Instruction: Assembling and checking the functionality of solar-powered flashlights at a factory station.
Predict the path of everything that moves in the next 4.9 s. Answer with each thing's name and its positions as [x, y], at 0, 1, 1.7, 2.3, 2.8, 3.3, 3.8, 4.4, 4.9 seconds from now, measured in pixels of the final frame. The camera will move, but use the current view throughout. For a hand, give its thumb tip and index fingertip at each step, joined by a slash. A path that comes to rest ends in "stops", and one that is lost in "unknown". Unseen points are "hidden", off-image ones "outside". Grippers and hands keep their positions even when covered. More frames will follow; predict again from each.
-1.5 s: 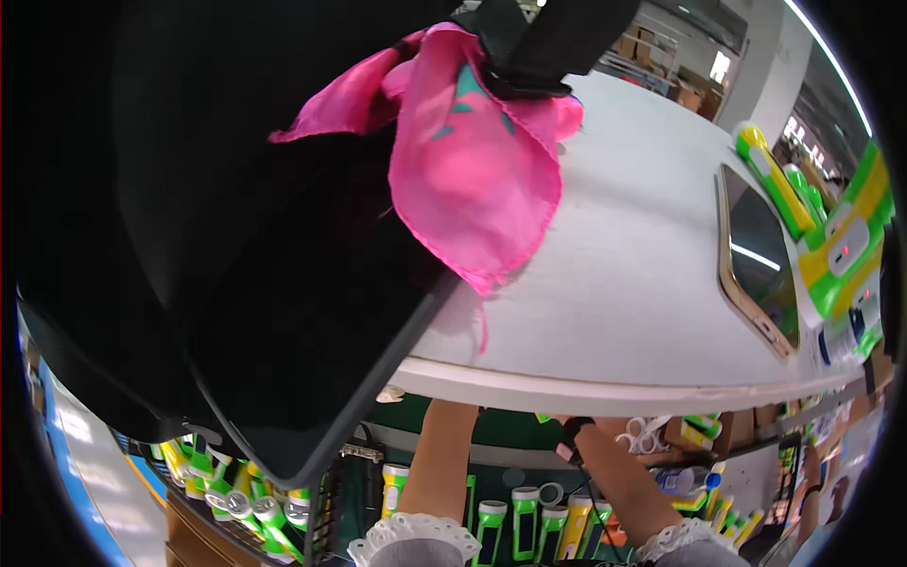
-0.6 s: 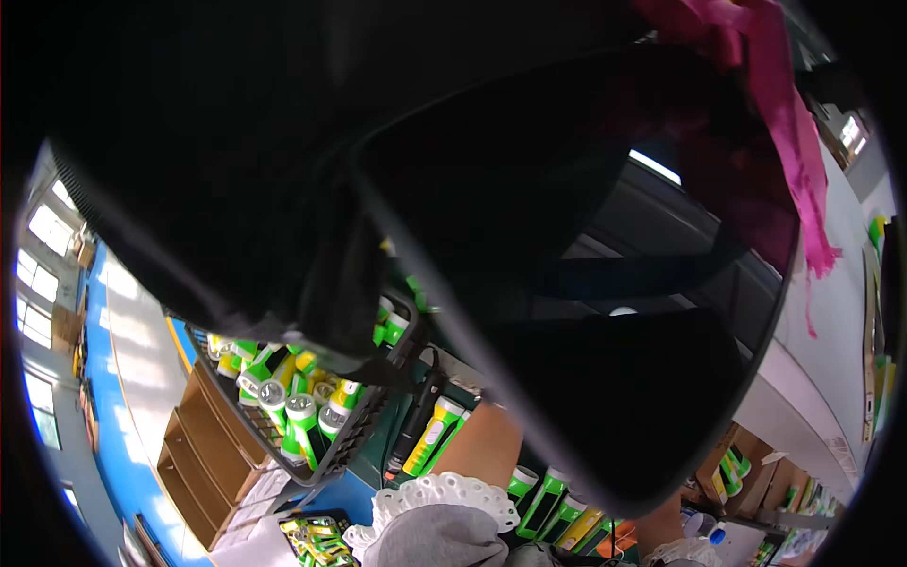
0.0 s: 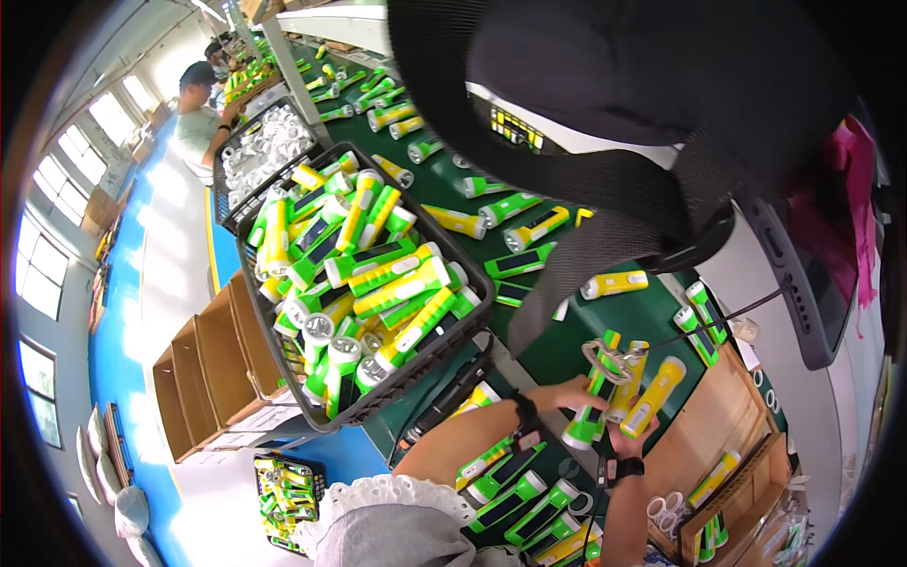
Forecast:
bunch of green and yellow flashlights: [592, 394] [333, 229] [324, 202] hidden hidden hidden hidden hidden hidden
bunch of green and yellow flashlights: [642, 393] [383, 252] [386, 275] [379, 266] [379, 266] [379, 266] hidden hidden hidden
green and yellow solar flashlight: [513, 295] [513, 295] [513, 295] [513, 295] [528, 502] [509, 550] outside outside outside
left hand: [610, 407]/[608, 392] [344, 222]/[331, 188] [341, 226]/[330, 196] [314, 228]/[315, 207] [446, 502]/[472, 479] [512, 544]/[517, 540] [558, 549]/[561, 543] [575, 553]/[579, 555] [596, 521]/[592, 528]
right hand: [654, 416]/[636, 401] [351, 272]/[365, 275] [383, 324]/[387, 303] [539, 320]/[547, 294] [528, 510]/[545, 482] outside/[557, 559] outside outside outside

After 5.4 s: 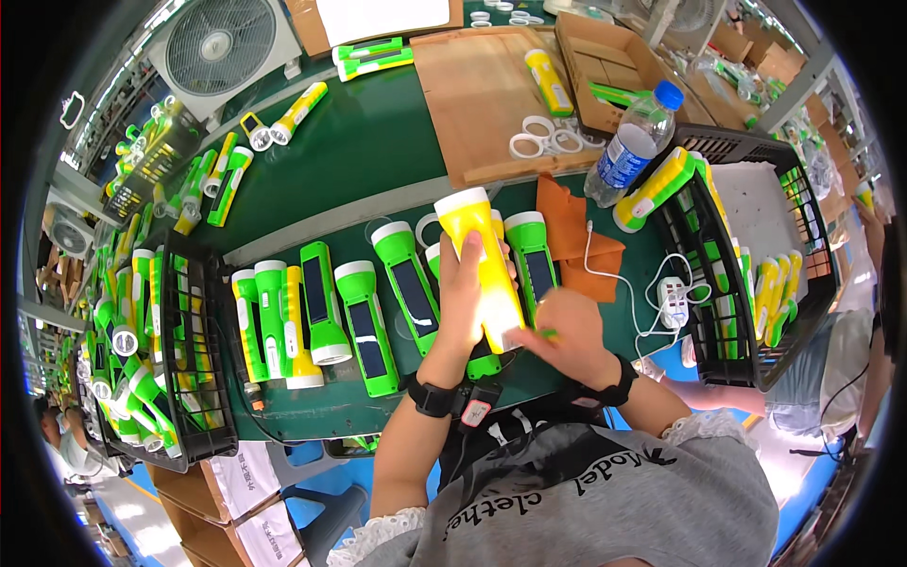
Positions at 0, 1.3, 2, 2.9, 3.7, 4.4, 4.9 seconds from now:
green and yellow solar flashlight: [482, 269] [507, 271] [514, 272] [450, 259] [454, 263] [476, 239] [460, 261]
white charging cable: [618, 278] [527, 245] [537, 259] [605, 260] stops
left hand: [474, 233]/[483, 229] [519, 262]/[472, 211] [517, 253]/[492, 215] [445, 252]/[466, 247] [415, 246]/[473, 248] [449, 241]/[454, 204] [468, 278]/[466, 231]
right hand: [507, 339]/[535, 327] [542, 254]/[538, 243] [559, 263]/[548, 247] [466, 341]/[508, 332] [472, 350]/[509, 339] [534, 278]/[510, 327] [492, 329]/[509, 302]

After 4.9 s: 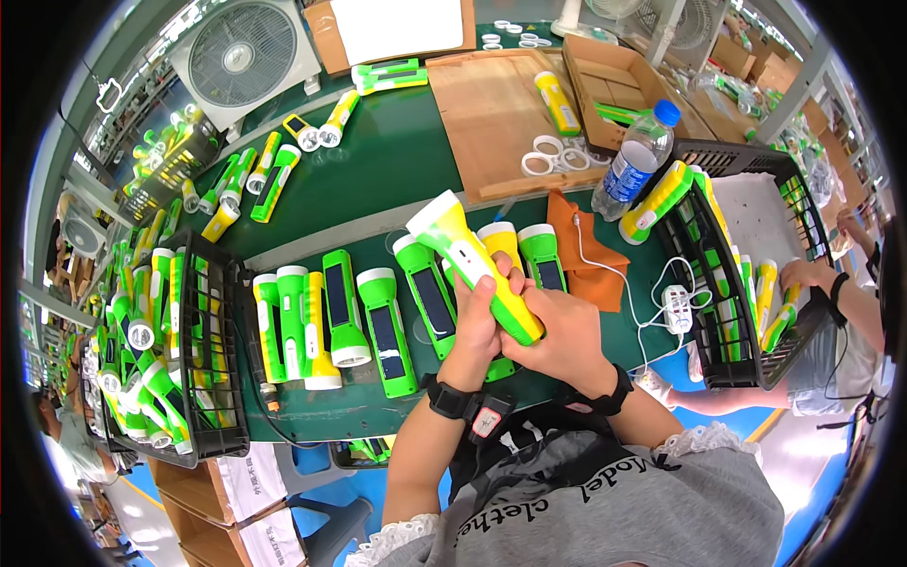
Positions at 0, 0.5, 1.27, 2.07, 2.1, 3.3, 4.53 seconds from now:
green and yellow solar flashlight: [476, 268] [663, 338] [729, 259] [763, 276] [763, 276] [763, 276] hidden
green and yellow solar flashlight: [339, 118] [339, 118] [337, 115] [515, 164] [531, 180] [571, 305] [567, 282]
white charging cable: [614, 271] [614, 271] [614, 271] [614, 271] [614, 271] [614, 271] [549, 257]
left hand: [485, 281]/[482, 240] [497, 281]/[508, 248] [324, 141]/[302, 122] [415, 160]/[409, 124] [431, 171]/[425, 132] [483, 247]/[514, 268] [547, 292]/[518, 248]
right hand: [506, 332]/[522, 306] [627, 320]/[644, 295] [739, 295]/[759, 289] [526, 313]/[538, 235] [518, 318]/[526, 238] [542, 418]/[542, 410] [568, 266]/[562, 251]

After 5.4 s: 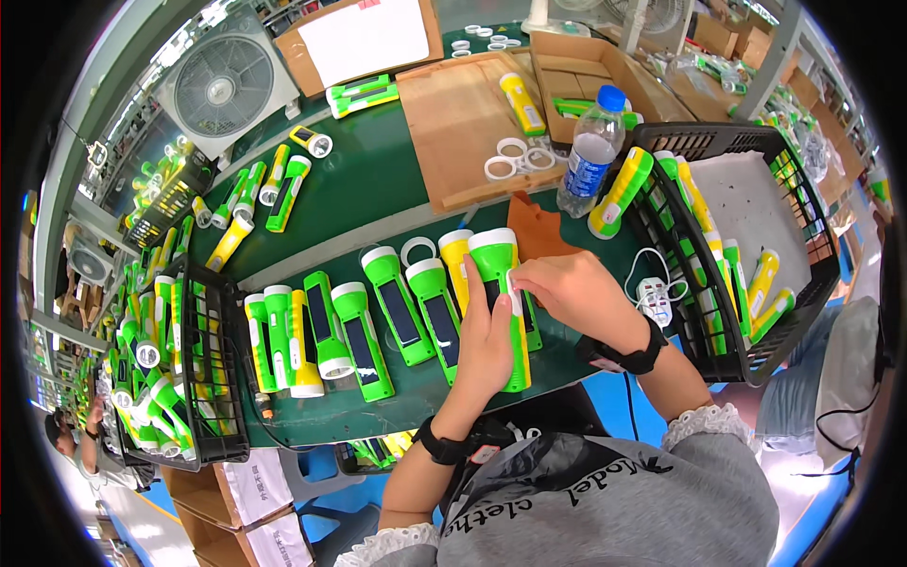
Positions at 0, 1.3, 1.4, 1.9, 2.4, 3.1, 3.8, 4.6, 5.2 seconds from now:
green and yellow solar flashlight: [500, 308] [468, 292] [469, 292] [682, 370] [734, 277] [736, 287] stops
green and yellow solar flashlight: [288, 193] [288, 193] [288, 193] [288, 193] [310, 185] [449, 292] [477, 313] [477, 320] [486, 308]
white charging cable: [516, 276] [582, 270] [582, 270] [582, 270] [582, 270] [582, 270] [582, 270] [536, 228] [494, 287]
left hand: [503, 298]/[465, 256] [440, 288]/[461, 269] [440, 289]/[457, 270] [489, 261]/[489, 233] [316, 217]/[294, 223] [494, 363]/[495, 342] [470, 273]/[478, 272] [479, 293]/[475, 275] [517, 313]/[445, 257]
right hand: [526, 289]/[527, 283] [494, 352]/[532, 325] [497, 345]/[536, 321] [640, 312]/[650, 284] [740, 309]/[753, 298] [483, 355]/[477, 293] [491, 376]/[507, 346] [532, 233]/[536, 222] [518, 300]/[504, 284]

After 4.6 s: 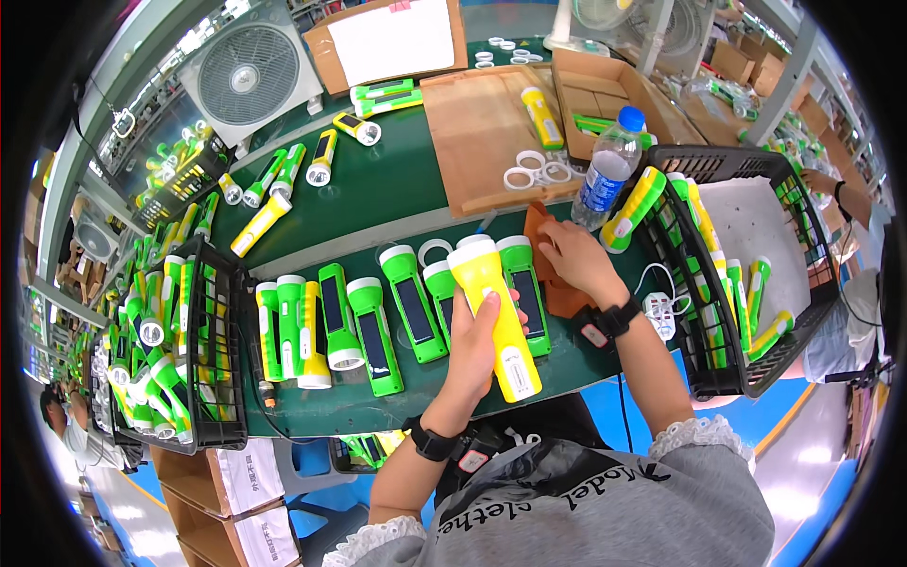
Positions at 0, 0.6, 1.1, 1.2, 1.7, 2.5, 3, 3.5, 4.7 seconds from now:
green and yellow solar flashlight: [495, 318] [503, 308] [519, 313] [513, 314] [476, 303] [635, 285] [751, 283] [740, 285] [740, 285]
green and yellow solar flashlight: [261, 224] [261, 224] [261, 224] [261, 224] [261, 224] [261, 224] [279, 223] [368, 153] [499, 306]
white charging cable: [550, 238] [513, 288] [534, 295] [529, 294] [580, 249] stops
left hand: [495, 294]/[491, 278] [530, 316]/[464, 258] [536, 325]/[495, 260] [530, 324]/[488, 259] [448, 279]/[440, 249] [552, 335]/[559, 284] [278, 241]/[261, 218] [355, 152]/[390, 160] [477, 254]/[494, 262]
right hand: [545, 242]/[550, 232] [533, 302]/[521, 286] [554, 317]/[542, 294] [550, 313]/[538, 292] [536, 332]/[513, 316] [554, 331]/[565, 299] [749, 327]/[770, 312] [685, 327]/[716, 291] [528, 410]/[547, 428]

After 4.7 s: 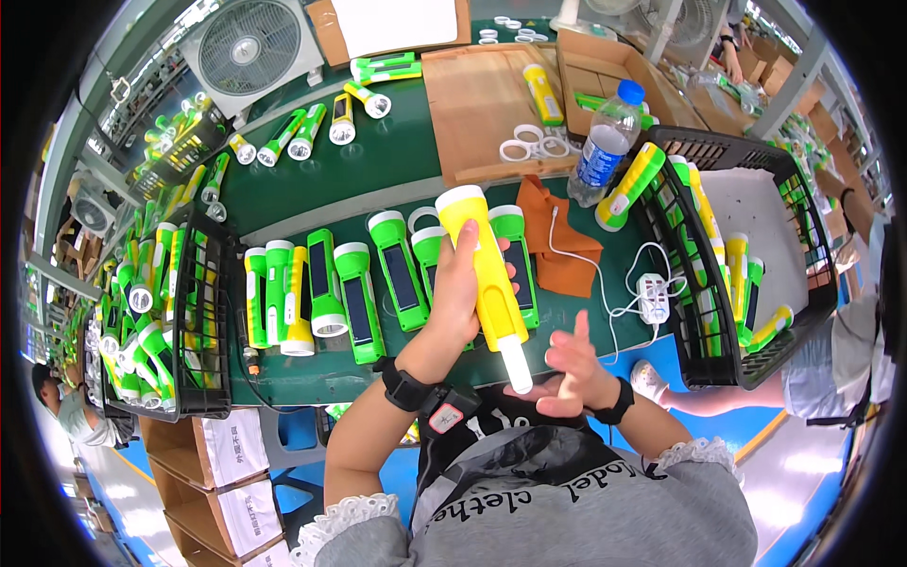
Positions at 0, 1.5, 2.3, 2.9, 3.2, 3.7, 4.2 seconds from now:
green and yellow solar flashlight: [483, 266] [525, 276] [470, 265] [445, 282] [411, 500] [369, 407] hidden
white charging cable: [587, 261] [535, 265] [581, 262] [581, 262] [581, 262] hidden hidden
left hand: [468, 221]/[486, 232] [524, 273]/[494, 238] [450, 259]/[454, 225] [460, 313]/[464, 244] [410, 519]/[427, 484] [394, 404]/[380, 409] [392, 380]/[392, 379]
right hand: [514, 388]/[532, 406] [539, 264]/[544, 258] [516, 330]/[547, 315] [485, 366]/[508, 338] [535, 312]/[544, 303] [408, 111]/[397, 93] [402, 103]/[385, 87]

